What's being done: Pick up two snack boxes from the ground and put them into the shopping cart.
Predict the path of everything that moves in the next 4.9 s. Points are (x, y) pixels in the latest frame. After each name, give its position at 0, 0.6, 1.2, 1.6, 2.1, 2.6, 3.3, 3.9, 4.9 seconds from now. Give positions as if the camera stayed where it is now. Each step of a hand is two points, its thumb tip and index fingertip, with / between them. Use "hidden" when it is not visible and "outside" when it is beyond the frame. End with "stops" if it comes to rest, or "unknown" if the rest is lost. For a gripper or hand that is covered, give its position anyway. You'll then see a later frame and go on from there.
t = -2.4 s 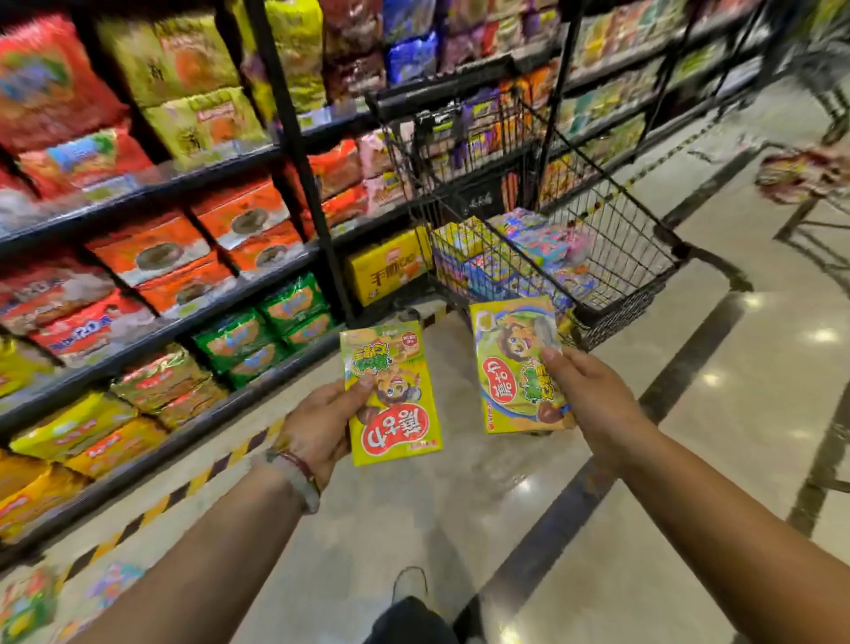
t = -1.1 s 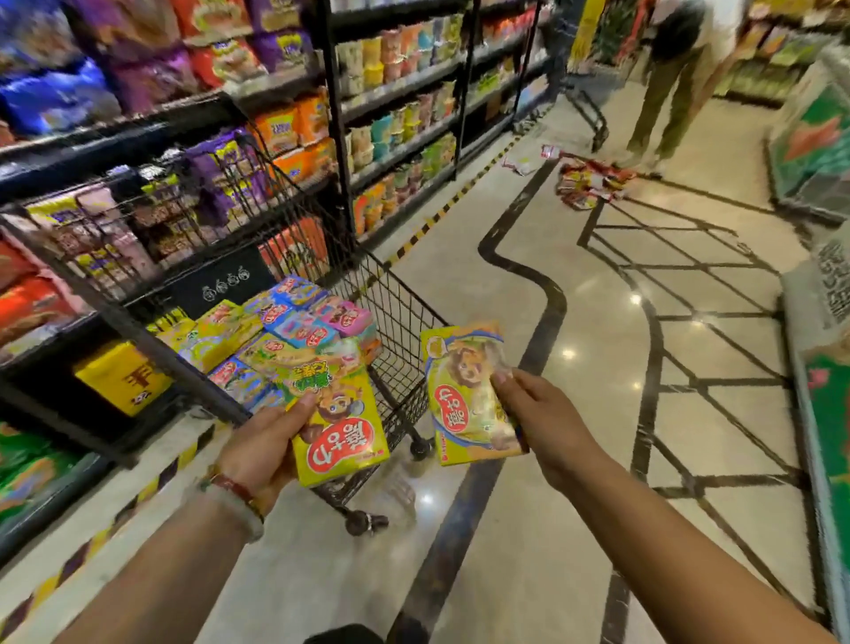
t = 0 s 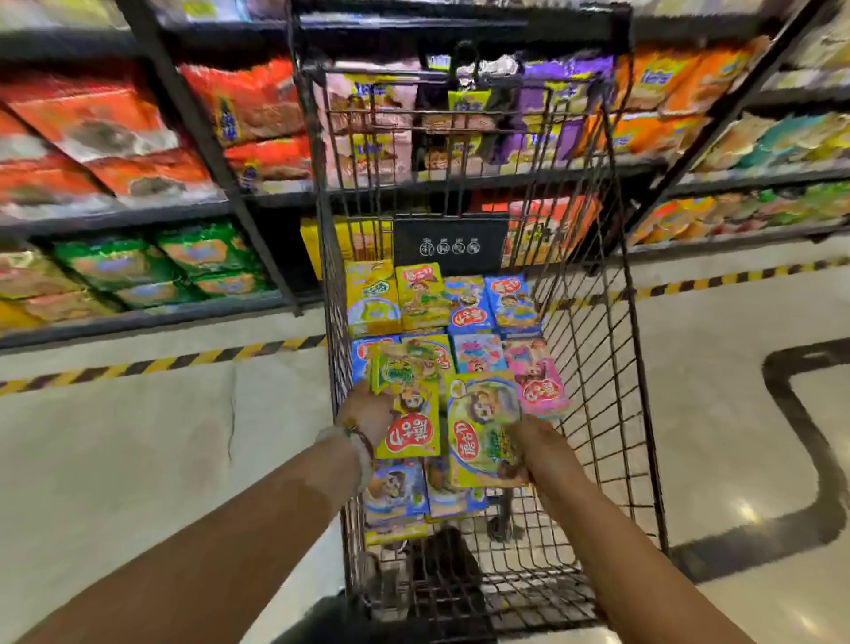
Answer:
yellow snack box with red logo: (405, 401) (388, 371) (381, 362) (383, 375) (383, 375) (383, 375) hidden hidden hidden
yellow-green snack box with blue ring: (483, 429) (446, 378) (431, 363) (437, 374) (437, 374) (437, 374) hidden hidden hidden
left hand: (387, 383)/(374, 380) (396, 380)/(388, 354) (383, 382)/(385, 337) (368, 293)/(358, 235) outside unknown
right hand: (501, 411)/(491, 421) (449, 394)/(442, 358) (430, 360)/(423, 328) (430, 305)/(424, 252) (261, 208)/(262, 5) unknown

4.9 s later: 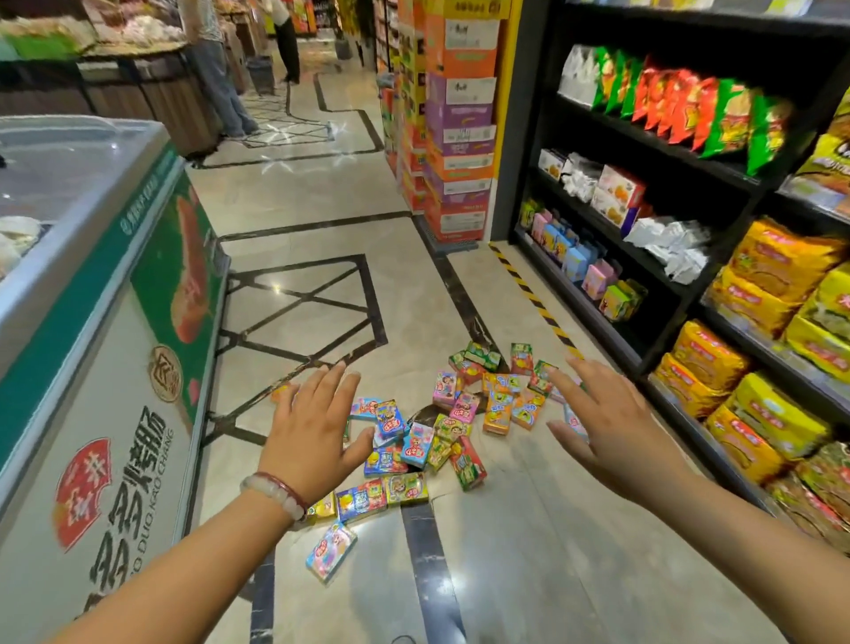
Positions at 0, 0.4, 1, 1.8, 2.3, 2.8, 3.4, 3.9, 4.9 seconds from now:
light blue snack box: (417, 444) (417, 444) (417, 444) (413, 430) (408, 336) (401, 300) (462, 358) outside hidden
red and green SpongeBob snack box: (466, 462) (466, 462) (466, 462) (471, 446) (489, 368) (505, 316) (601, 468) outside hidden
left hand: (369, 426)/(351, 382) (389, 367)/(379, 339) (419, 412)/(407, 401) (416, 433)/(414, 431) (412, 335)/(410, 344) (400, 303)/(404, 302) (454, 365)/(459, 370) outside unknown
right hand: (548, 406)/(553, 372) (516, 357)/(526, 339) (475, 416)/(482, 410) (469, 441)/(474, 433) (492, 361)/(494, 353) (506, 308)/(510, 302) (606, 457)/(610, 444) outside unknown

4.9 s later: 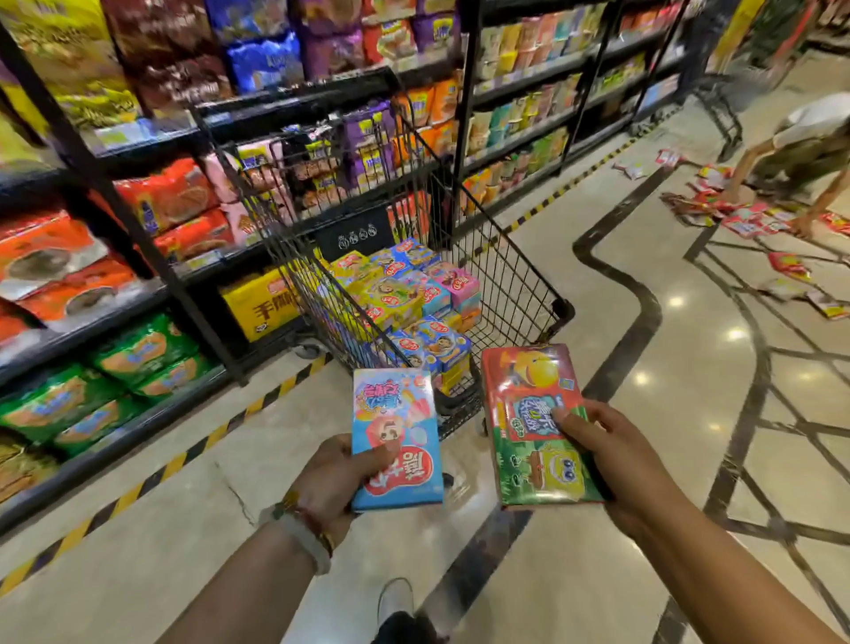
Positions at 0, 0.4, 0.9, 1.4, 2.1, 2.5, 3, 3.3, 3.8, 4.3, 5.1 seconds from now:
light blue snack box: (396, 438) (395, 342) (418, 328) (406, 353) (405, 349) (403, 346) (403, 346) (403, 346) (403, 346) hidden hidden
red and green SpongeBob snack box: (541, 425) (505, 344) (468, 315) (445, 333) (436, 325) (439, 323) (439, 323) (439, 323) (439, 323) hidden hidden
left hand: (397, 441)/(404, 435) (398, 334)/(394, 337) (418, 315)/(387, 300) (424, 341)/(398, 326) (402, 310)/(386, 297) (318, 215)/(289, 196) (285, 185)/(192, 146) (353, 255)/(246, 228) (417, 614)/outside unknown
right hand: (546, 405)/(548, 399) (509, 322)/(512, 322) (472, 305)/(472, 299) (452, 319)/(448, 308) (422, 313)/(407, 303) (403, 200)/(386, 173) (403, 130)/(385, 82) (459, 156)/(419, 120) (468, 261)/(385, 182) unknown

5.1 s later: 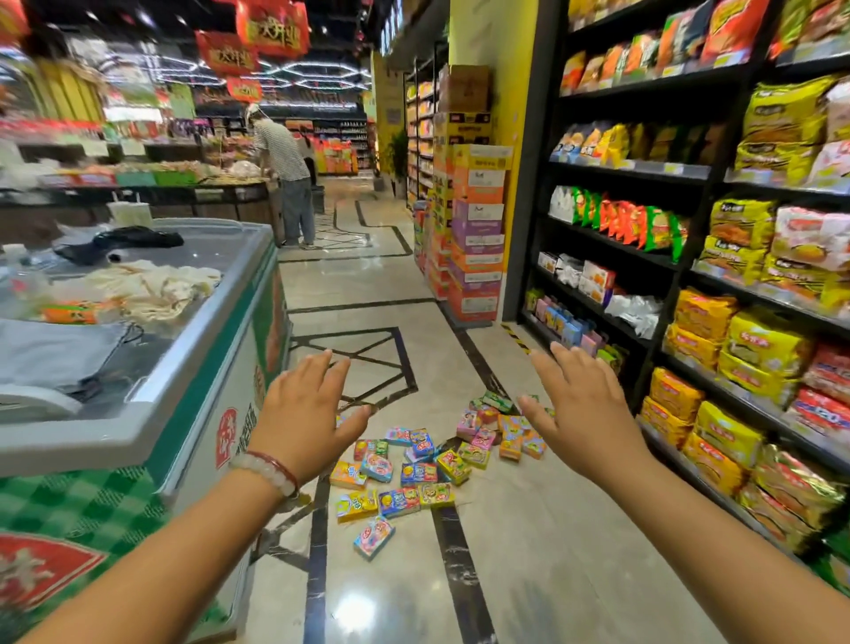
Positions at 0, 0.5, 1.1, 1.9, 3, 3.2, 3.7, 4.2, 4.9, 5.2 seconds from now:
yellow SpongeBob snack box: (357, 505) (357, 505) (357, 505) (357, 505) (357, 505) (348, 476) (360, 363) (380, 330) (567, 453) outside
blue and red SpongeBob snack box: (398, 501) (398, 501) (398, 501) (398, 501) (397, 504) (395, 479) (414, 360) (436, 327) (694, 606) outside
left hand: (368, 405)/(341, 366) (385, 363)/(355, 335) (329, 345)/(314, 339) (349, 398)/(341, 391) (360, 501)/(351, 493) (352, 470)/(343, 469) (363, 354)/(363, 355) (382, 316)/(386, 320) (592, 441)/(599, 453) (794, 627)/outside
right hand: (522, 390)/(534, 340) (491, 350)/(496, 328) (414, 333)/(427, 334) (395, 384)/(400, 385) (393, 502)/(392, 490) (396, 475)/(399, 469) (422, 354)/(421, 352) (428, 310)/(443, 335) (729, 627)/(712, 627) outside

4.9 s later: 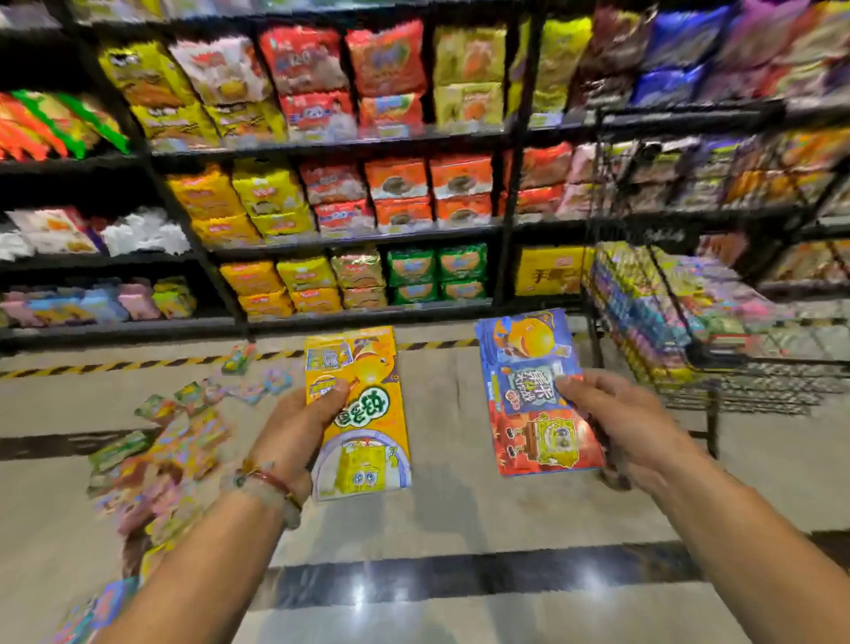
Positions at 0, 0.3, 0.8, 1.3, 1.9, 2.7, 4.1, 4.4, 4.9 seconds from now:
yellow SpongeBob snack box: (357, 412) (559, 369) (649, 289) (723, 232) (705, 255) (687, 259) hidden hidden hidden
blue and red SpongeBob snack box: (539, 392) (746, 392) (804, 307) (823, 269) (741, 266) (719, 261) hidden hidden hidden
left hand: (364, 376)/(377, 378) (555, 339)/(565, 348) (658, 259)/(658, 269) (732, 210)/(724, 222) (704, 238)/(673, 232) (702, 258)/(685, 249) (730, 166)/(657, 161) (753, 210)/(673, 205) (752, 300)/(656, 297)
right hand: (570, 380)/(573, 391) (771, 380)/(784, 390) (832, 284)/(821, 287) (848, 250)/(834, 254) (763, 249)/(752, 258) (719, 255)/(716, 248) (831, 134)/(802, 117) outside/(811, 127) (831, 175)/(778, 137)

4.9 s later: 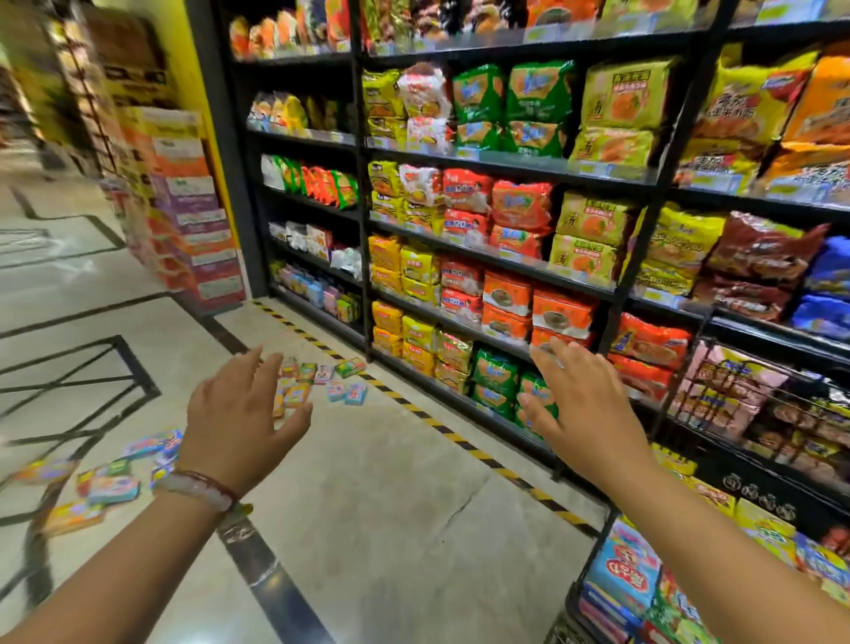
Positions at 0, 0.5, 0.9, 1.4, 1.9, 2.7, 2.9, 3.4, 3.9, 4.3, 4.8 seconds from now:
blue and pink snack box: hidden (126, 557) (126, 557) (126, 557) (126, 557) (126, 557) (126, 557) (126, 557) (133, 553) (129, 540) (79, 443)
yellow-green snack box with blue ring: hidden (200, 482) (200, 482) (200, 482) (200, 482) (200, 482) (200, 482) (200, 482) (196, 483) (192, 486) (156, 413)
left hand: (306, 401)/(275, 366) (18, 414)/outside outside outside outside (24, 381)/outside (59, 433)/(38, 439) (131, 527)/(111, 535) (141, 544)/(121, 545) (133, 523)/(123, 531) (77, 422)/(66, 442)
right hand: (517, 385)/(531, 340) (248, 368)/(281, 342) (128, 368)/(161, 344) (128, 324)/(144, 312) (126, 304)/(137, 296) (129, 349)/(137, 343) (144, 394)/(153, 391) (193, 484)/(197, 478) (187, 488)/(189, 472) (188, 482)/(189, 474) (157, 406)/(155, 406)

